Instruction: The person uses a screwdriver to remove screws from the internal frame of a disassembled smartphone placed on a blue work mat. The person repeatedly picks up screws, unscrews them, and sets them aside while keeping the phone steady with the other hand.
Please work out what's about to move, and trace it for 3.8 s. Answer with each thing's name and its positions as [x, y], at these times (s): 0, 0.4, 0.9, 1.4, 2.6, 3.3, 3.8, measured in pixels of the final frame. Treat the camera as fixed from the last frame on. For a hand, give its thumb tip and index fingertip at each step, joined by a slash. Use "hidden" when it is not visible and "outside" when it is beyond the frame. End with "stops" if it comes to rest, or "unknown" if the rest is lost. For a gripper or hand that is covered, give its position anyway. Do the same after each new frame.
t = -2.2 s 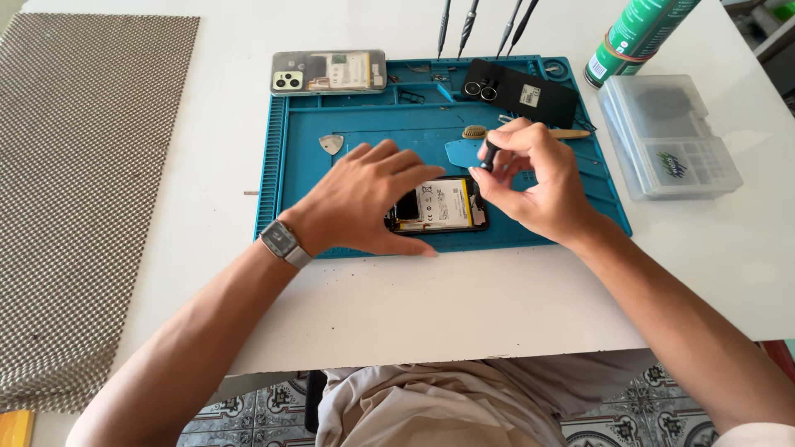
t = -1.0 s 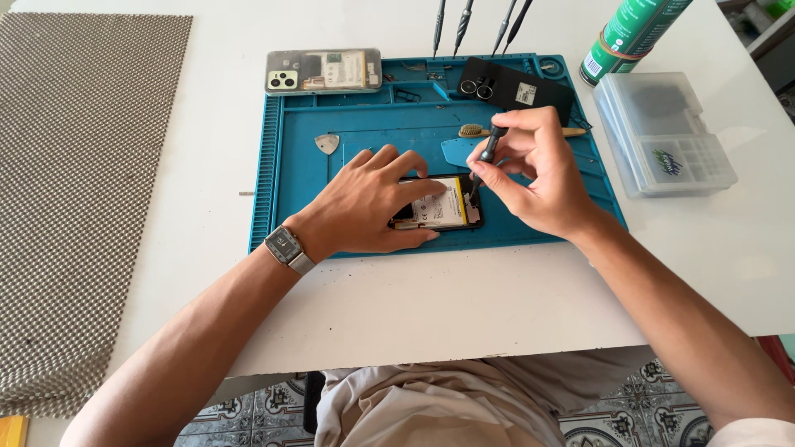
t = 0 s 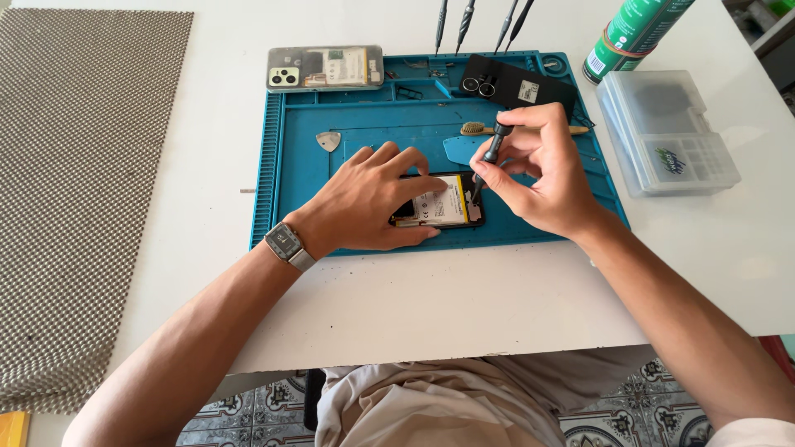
dark precision screwdriver: [489, 158] [492, 157] [490, 160] [489, 161] [484, 173] stops
right hand: [481, 168]/[505, 121] [481, 171]/[503, 127] [479, 173]/[500, 130] [479, 176]/[500, 130] [484, 179]/[495, 155] [487, 166]/[502, 160] [500, 172]/[519, 162]

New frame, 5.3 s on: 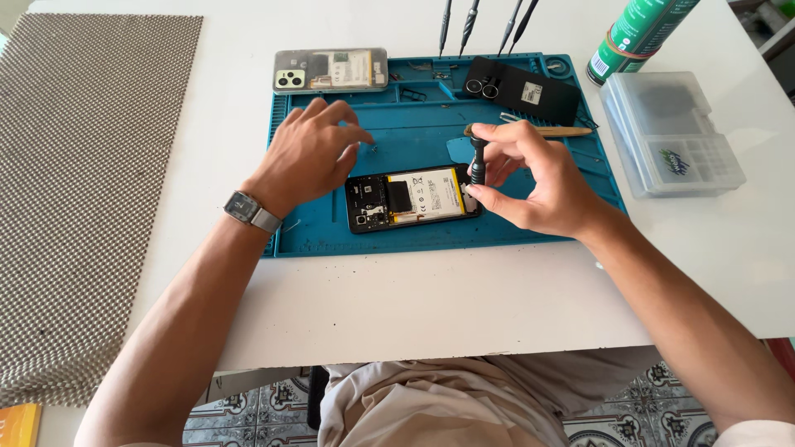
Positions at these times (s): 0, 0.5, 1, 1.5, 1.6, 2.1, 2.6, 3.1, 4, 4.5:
dark precision screwdriver: [477, 165] [478, 163] [483, 145] [444, 156] stops
left hand: [350, 148]/[365, 142] [354, 153]/[375, 146] [355, 160]/[375, 155] [364, 165]/[390, 158] [365, 165]/[391, 158] [363, 165]/[393, 157] [363, 163]/[394, 156] [365, 162]/[394, 155] [391, 164]/[388, 154] [391, 164]/[386, 155]
right hand: [476, 193]/[475, 138] [475, 186]/[477, 135] [477, 155]/[483, 121] [455, 161]/[449, 150] [450, 160]/[442, 149] stops

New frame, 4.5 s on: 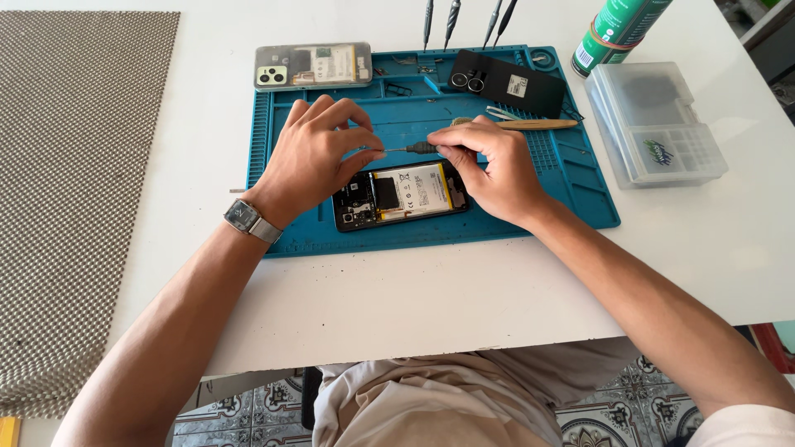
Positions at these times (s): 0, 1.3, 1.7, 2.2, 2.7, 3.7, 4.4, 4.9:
dark precision screwdriver: [429, 148] [432, 157] [459, 146] [468, 165] [469, 164] [464, 176] stops
left hand: [379, 159]/[374, 150] [407, 171]/[398, 152] [435, 195]/[429, 161] [435, 257]/[448, 196] [429, 225]/[453, 198] [430, 227]/[433, 166] [435, 224]/[436, 158] outside/[524, 425]
right hand: [439, 152]/[431, 143] [433, 164]/[426, 148] [460, 159]/[489, 112] [467, 173]/[478, 135] [467, 168]/[479, 131] [470, 190]/[474, 159] [474, 189]/[479, 153] [499, 192]/[483, 157]

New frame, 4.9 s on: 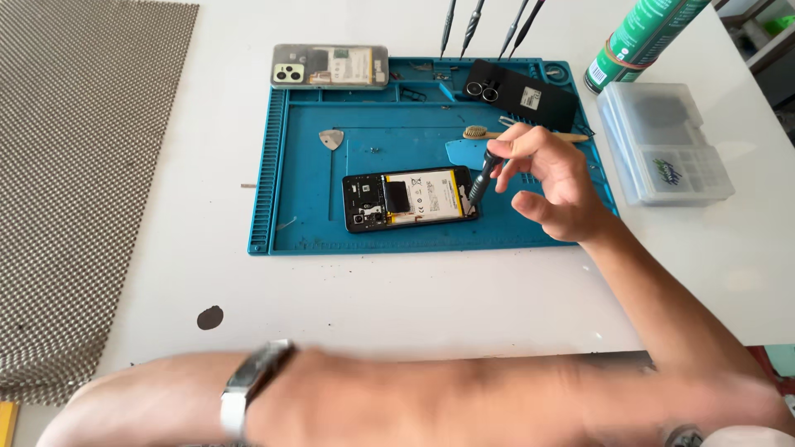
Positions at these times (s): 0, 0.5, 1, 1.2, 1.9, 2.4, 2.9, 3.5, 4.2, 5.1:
dark precision screwdriver: [482, 180] [487, 177] [485, 180] [484, 182] [481, 181] [480, 180] [480, 182] [487, 179] [484, 178] [489, 148]
right hand: [519, 200]/[502, 164] [504, 202]/[503, 160] [501, 193]/[501, 160] [502, 196]/[502, 163] [498, 195]/[499, 161] [495, 199]/[494, 159] [494, 203]/[494, 166] [492, 202]/[498, 161] [487, 204]/[492, 153] [488, 156]/[515, 118]

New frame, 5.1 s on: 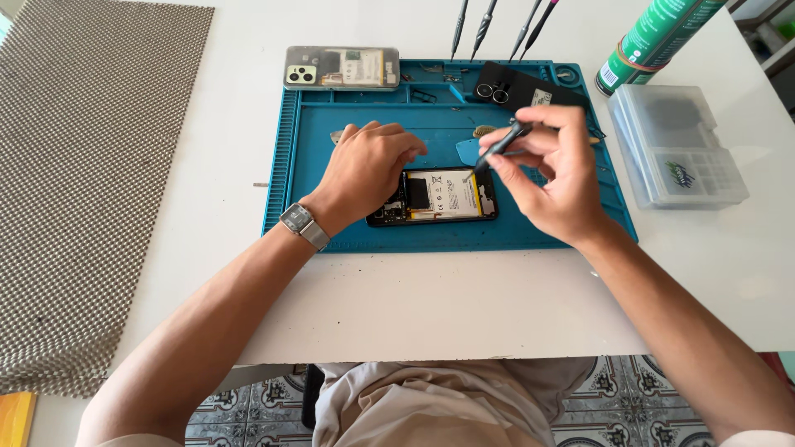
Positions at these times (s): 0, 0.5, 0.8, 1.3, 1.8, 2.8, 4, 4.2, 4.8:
dark precision screwdriver: [497, 149] [460, 125] [456, 123] [459, 122] [469, 124] [471, 128] [464, 135] [481, 122] [508, 123]
left hand: [410, 151]/[419, 156] [406, 171]/[413, 163] [405, 173]/[416, 165] [417, 171]/[412, 159] [424, 166]/[416, 165] [428, 169]/[419, 166] [429, 173]/[417, 164] [438, 181]/[426, 144] [428, 239]/[422, 143]
right hand: [495, 158]/[522, 120] [458, 128]/[475, 92] [456, 129]/[475, 94] [460, 127]/[484, 92] [470, 128]/[500, 91] [472, 134]/[502, 99] [463, 144]/[491, 111] [475, 134]/[512, 99] [503, 128]/[523, 89]

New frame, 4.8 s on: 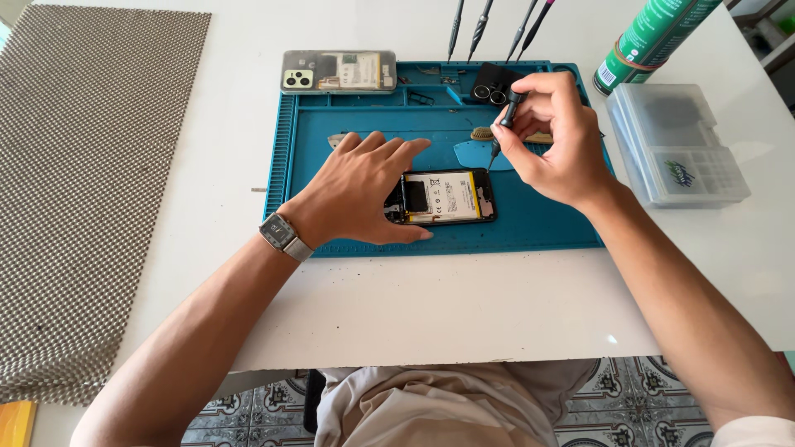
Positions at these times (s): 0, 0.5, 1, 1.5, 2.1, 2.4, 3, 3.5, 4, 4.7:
dark precision screwdriver: [504, 124] [500, 124] [495, 131] [492, 134] [490, 132] [492, 133] [494, 131] [485, 131] [487, 130] [487, 115]
left hand: [425, 241]/[419, 144] [395, 139]/[394, 116] [381, 133]/[382, 115] [383, 133]/[382, 123] [379, 131]/[380, 122] [376, 124]/[380, 123] [379, 130]/[381, 135] [388, 143]/[386, 141] [409, 239]/[416, 148] [385, 166]/[404, 154]
right hand: [499, 128]/[519, 90] [494, 130]/[513, 92] [494, 133]/[501, 107] [488, 136]/[499, 112] [488, 140]/[499, 117] [479, 149]/[496, 117] [490, 132]/[503, 114] [477, 142]/[484, 115] [478, 142]/[488, 104] [482, 121]/[514, 87]

